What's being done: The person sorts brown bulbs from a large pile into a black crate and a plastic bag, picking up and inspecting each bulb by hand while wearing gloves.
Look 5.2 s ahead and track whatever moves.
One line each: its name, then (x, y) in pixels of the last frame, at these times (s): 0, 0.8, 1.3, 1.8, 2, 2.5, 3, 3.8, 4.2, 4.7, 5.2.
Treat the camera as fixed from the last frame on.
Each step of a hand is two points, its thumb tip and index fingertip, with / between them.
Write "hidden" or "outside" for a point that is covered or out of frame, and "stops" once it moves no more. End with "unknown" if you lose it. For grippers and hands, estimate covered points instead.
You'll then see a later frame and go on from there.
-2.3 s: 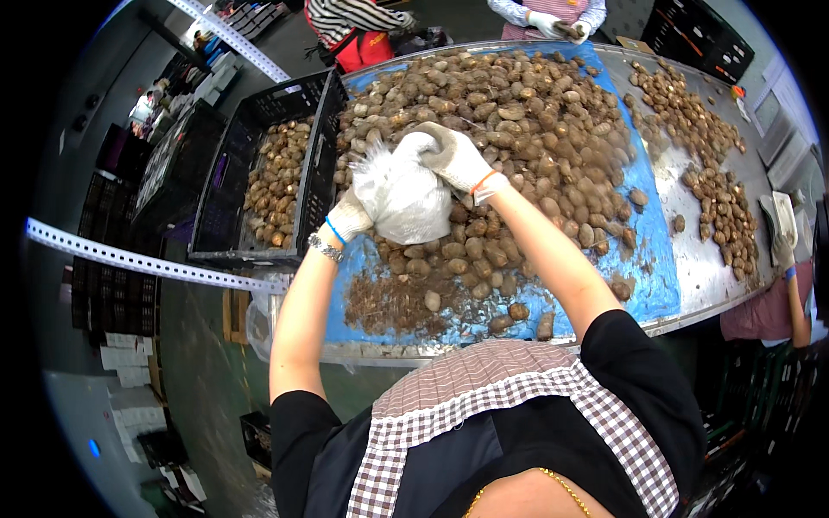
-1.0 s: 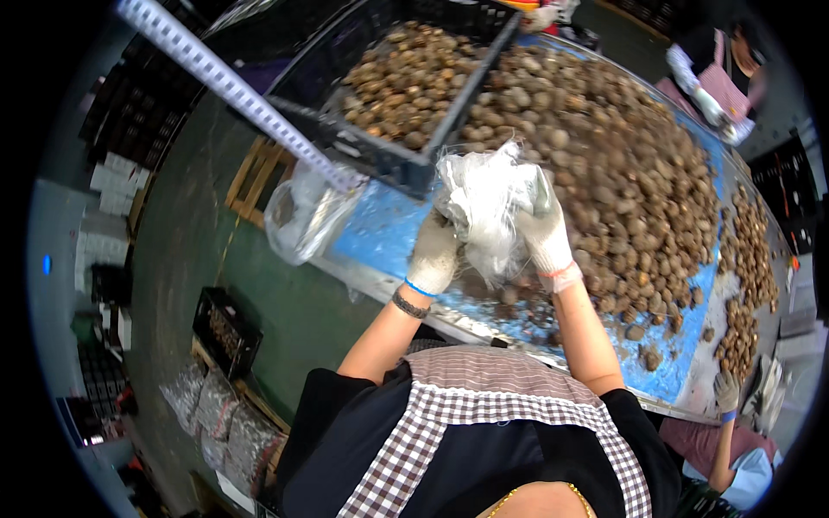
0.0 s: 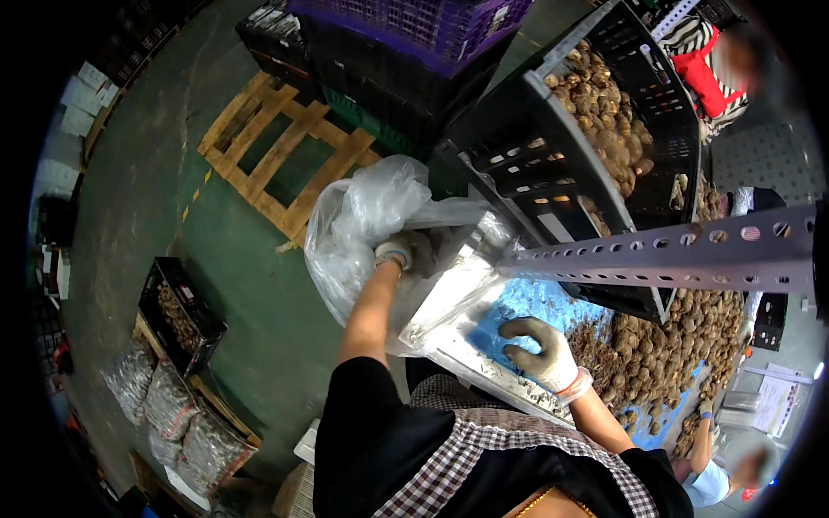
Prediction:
crumpled white plastic bag: (385, 201) (397, 223) (383, 239) (393, 252) (430, 249) hidden hidden hidden hidden hidden hidden
large clear plastic trash bag: (369, 263) (381, 281) (391, 279) (396, 278) (393, 270) (383, 259) (380, 253) (381, 247) (405, 256) (479, 313) (410, 271)
left hand: (411, 248)/(407, 237) (427, 275)/(424, 270) (455, 271)/(455, 262) (410, 271)/(387, 251) (450, 283)/(446, 267) (463, 262)/(463, 249) (466, 246)/(465, 235) (394, 301)/(389, 290) (428, 343)/(416, 337) (503, 370)/(490, 353) (420, 336)/(396, 325)
right hand: (510, 351)/(507, 331) (448, 219)/(460, 209) (446, 215)/(451, 195) (449, 206)/(462, 194) (447, 206)/(460, 193) (438, 215)/(451, 197) (441, 207)/(454, 191) (454, 287)/(452, 259) (558, 378)/(558, 362) (605, 397)/(612, 385) (612, 385)/(620, 373)

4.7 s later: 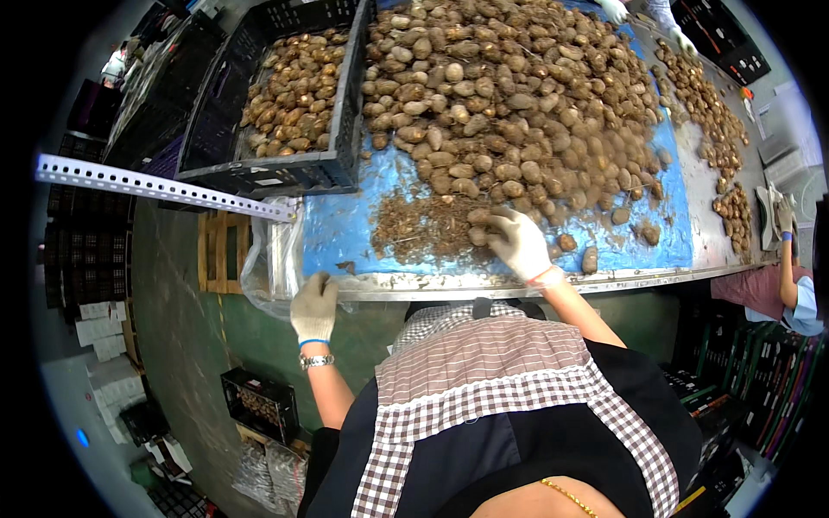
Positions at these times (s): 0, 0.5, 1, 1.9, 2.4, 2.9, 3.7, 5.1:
left hand: (335, 283)/(328, 278) (316, 299)/(306, 303) (350, 307)/(341, 312) (276, 321)/(265, 330) (395, 196)/(392, 178) (468, 178)/(455, 151) (459, 143)/(456, 159) (447, 149)/(450, 149)
right hand: (492, 236)/(489, 220) (497, 219)/(496, 202) (472, 221)/(469, 206) (466, 209)/(459, 191) (469, 194)/(468, 175) (474, 164)/(482, 158) (464, 150)/(464, 159) (469, 160)/(464, 151)

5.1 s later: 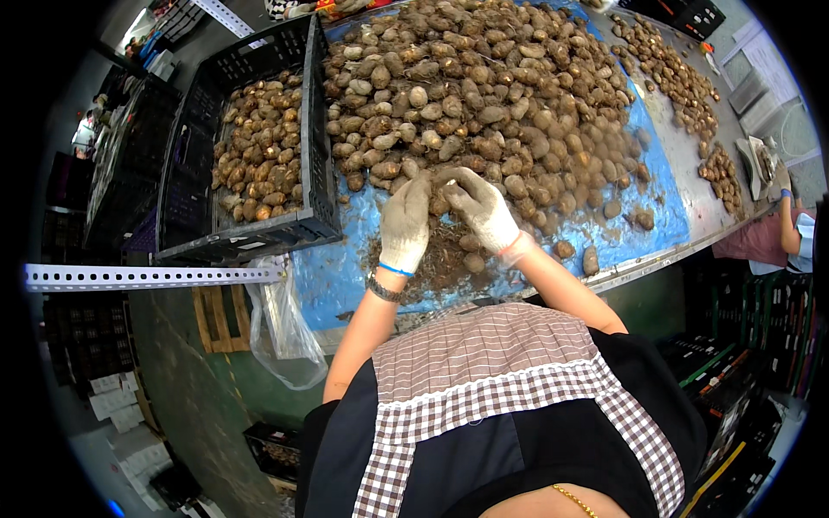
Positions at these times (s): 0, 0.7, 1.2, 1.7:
brown taro bulb: (438, 198) (434, 203) (437, 216) (449, 234)
left hand: (424, 184)/(426, 182) (408, 187)/(418, 181) (392, 185)/(400, 184) (434, 211)/(430, 211)
right hand: (449, 190)/(441, 182) (462, 212)/(451, 184) (459, 226)/(455, 203) (449, 246)/(449, 217)

